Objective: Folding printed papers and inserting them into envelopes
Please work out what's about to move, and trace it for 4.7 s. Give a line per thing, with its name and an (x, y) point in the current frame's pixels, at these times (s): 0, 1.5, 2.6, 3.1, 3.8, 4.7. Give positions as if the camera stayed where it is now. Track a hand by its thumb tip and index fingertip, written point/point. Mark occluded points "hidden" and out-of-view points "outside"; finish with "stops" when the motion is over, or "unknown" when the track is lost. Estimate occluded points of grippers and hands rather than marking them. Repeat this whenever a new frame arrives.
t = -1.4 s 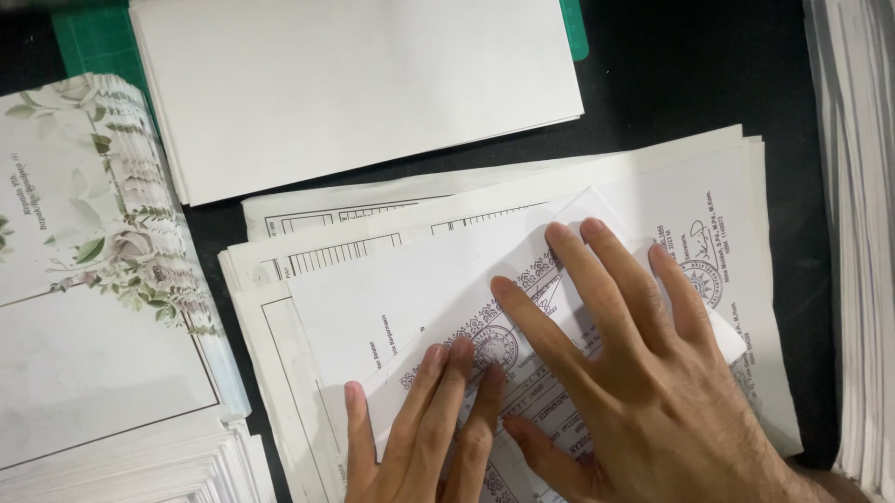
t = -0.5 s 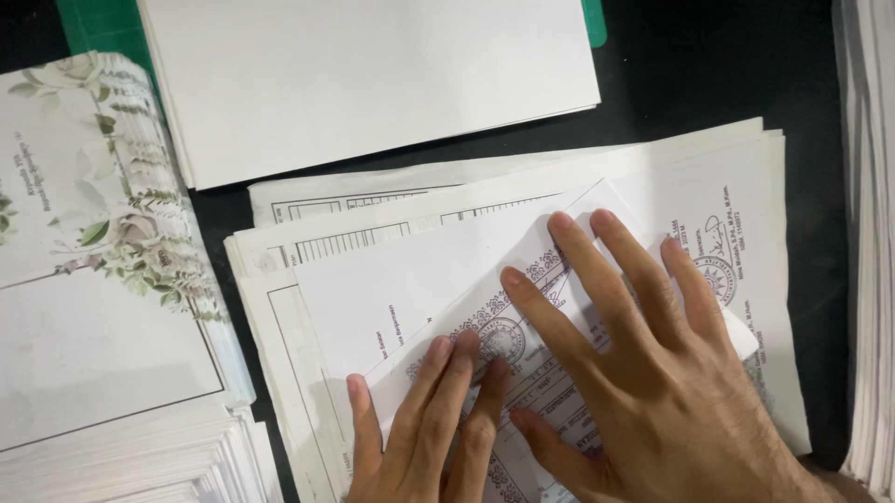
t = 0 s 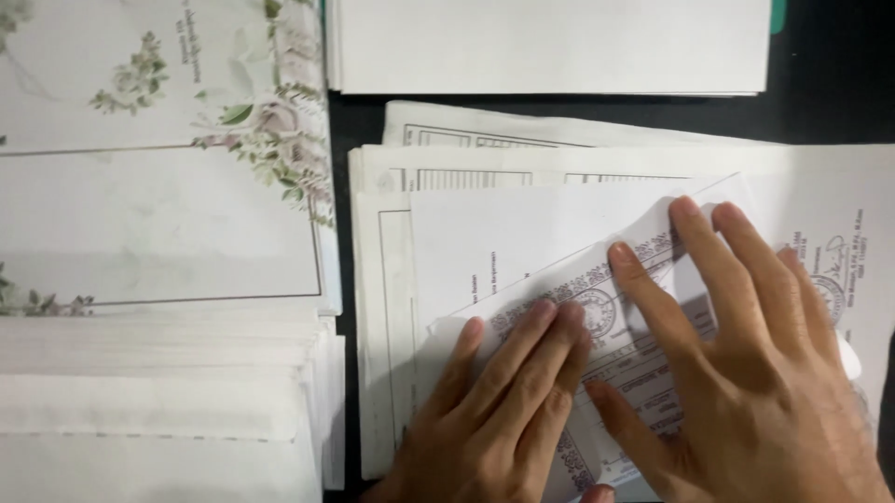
left hand: (612, 502)/(588, 337) (574, 477)/(586, 366) (586, 486)/(581, 368) (565, 450)/(597, 370) outside/(609, 383) outside/(609, 382)
right hand: (588, 399)/(621, 248) (586, 404)/(617, 255) (584, 409)/(615, 261) (573, 432)/(636, 270) (562, 497)/(638, 272) (644, 461)/(648, 253)

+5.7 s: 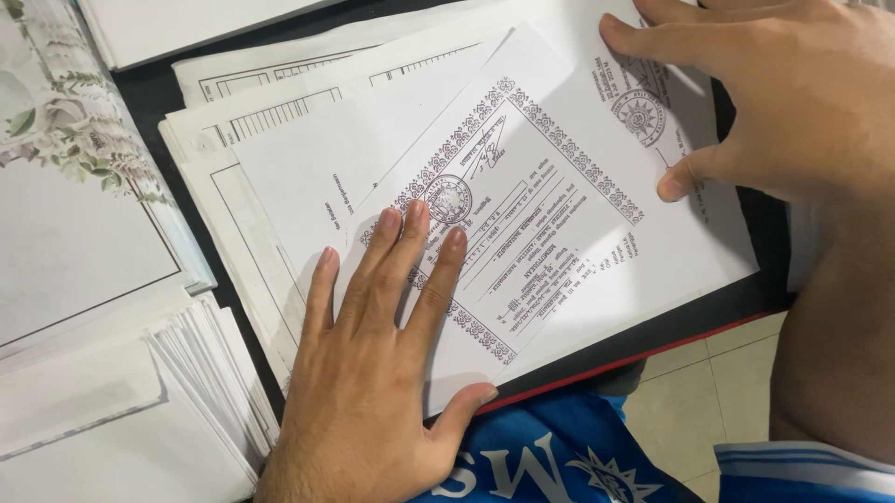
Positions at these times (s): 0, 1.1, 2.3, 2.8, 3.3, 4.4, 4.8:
white printed certificate with ornate border: (503, 212) (503, 212) (503, 212) (503, 212) (523, 226) (482, 184) (468, 182)
left hand: (497, 390)/(458, 233) (492, 397)/(449, 235) (501, 430)/(510, 382) (527, 379)/(525, 324) (501, 342)/(445, 242) (494, 312)/(412, 290) (477, 269)/(480, 240)
right hand: (672, 190)/(625, 14) (471, 252)/(438, 116) (535, 161)/(519, 56) (545, 170)/(531, 56) (557, 200)/(562, 94) (571, 126)/(588, 134) (514, 263)/(533, 229)

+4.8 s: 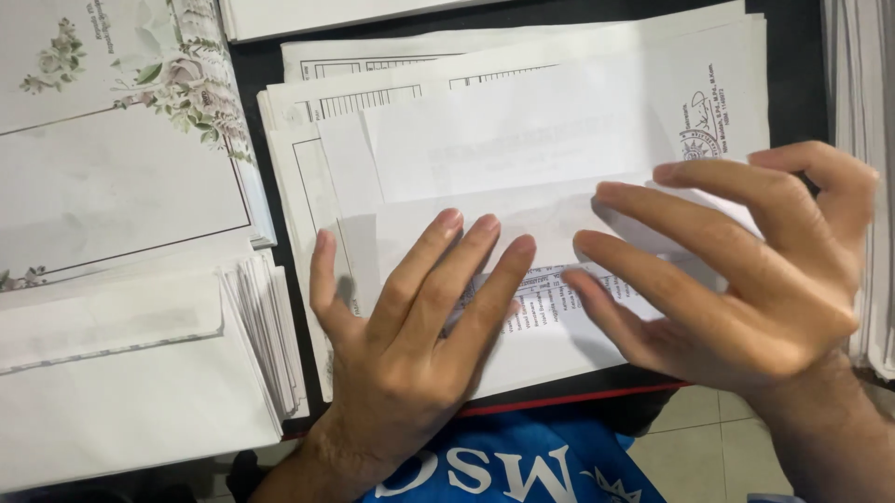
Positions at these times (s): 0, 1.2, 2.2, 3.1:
white printed certificate with ornate border: (524, 189) (486, 193) stops
left hand: (520, 269)/(530, 240) (529, 276)/(540, 248) (535, 290)/(547, 280) (565, 350)/(557, 300)
right hand: (560, 267)/(584, 238) (608, 268)/(600, 218) (621, 276)/(601, 243) (619, 295)/(594, 253)

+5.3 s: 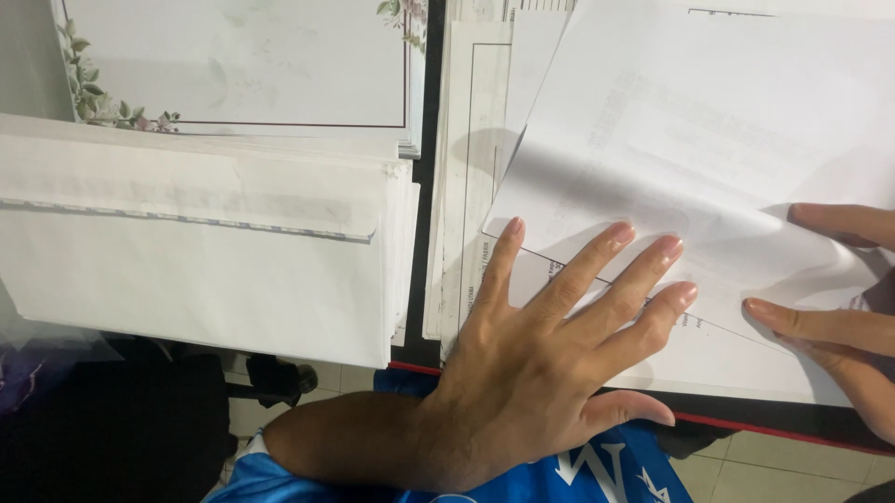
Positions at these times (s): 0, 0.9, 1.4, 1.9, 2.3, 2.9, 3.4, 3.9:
left hand: (674, 415)/(686, 293) (669, 410)/(673, 264) (667, 405)/(671, 265) (672, 414)/(679, 270) (694, 407)/(695, 276) (691, 414)/(705, 290) (699, 415)/(706, 291) (664, 401)/(710, 291)

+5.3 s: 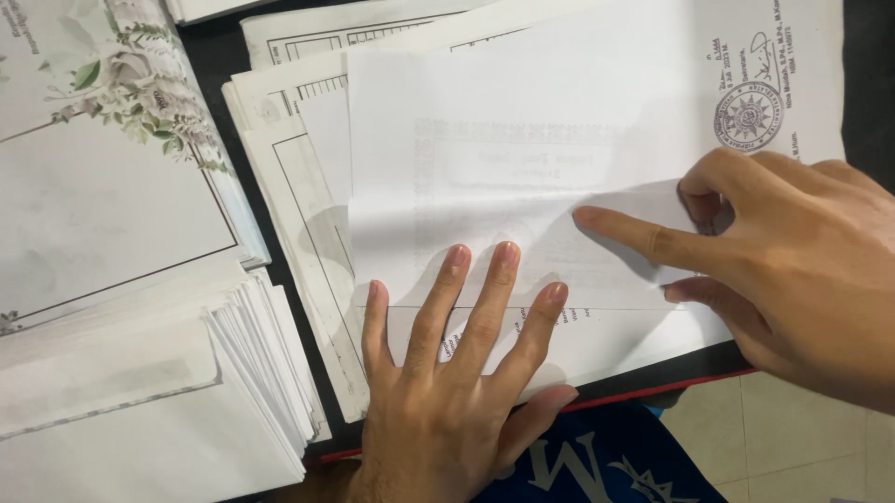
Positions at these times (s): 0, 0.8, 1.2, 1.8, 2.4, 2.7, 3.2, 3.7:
white printed certificate with ornate border: (517, 182) (527, 176) (516, 179) (508, 180) (505, 176) (484, 170) (458, 175) (498, 174)
left hand: (579, 386)/(559, 286) (576, 378)/(554, 290) (573, 385)/(554, 290) (559, 378)/(541, 300) (557, 376)/(544, 281) (548, 383)/(526, 317) (547, 387)/(520, 329) (566, 382)/(535, 308)
right hand: (674, 283)/(588, 211) (659, 262)/(584, 190) (663, 285)/(655, 192) (505, 290)/(466, 200) (541, 279)/(489, 187) (434, 285)/(396, 189) (411, 281)/(377, 196) (516, 281)/(459, 191)

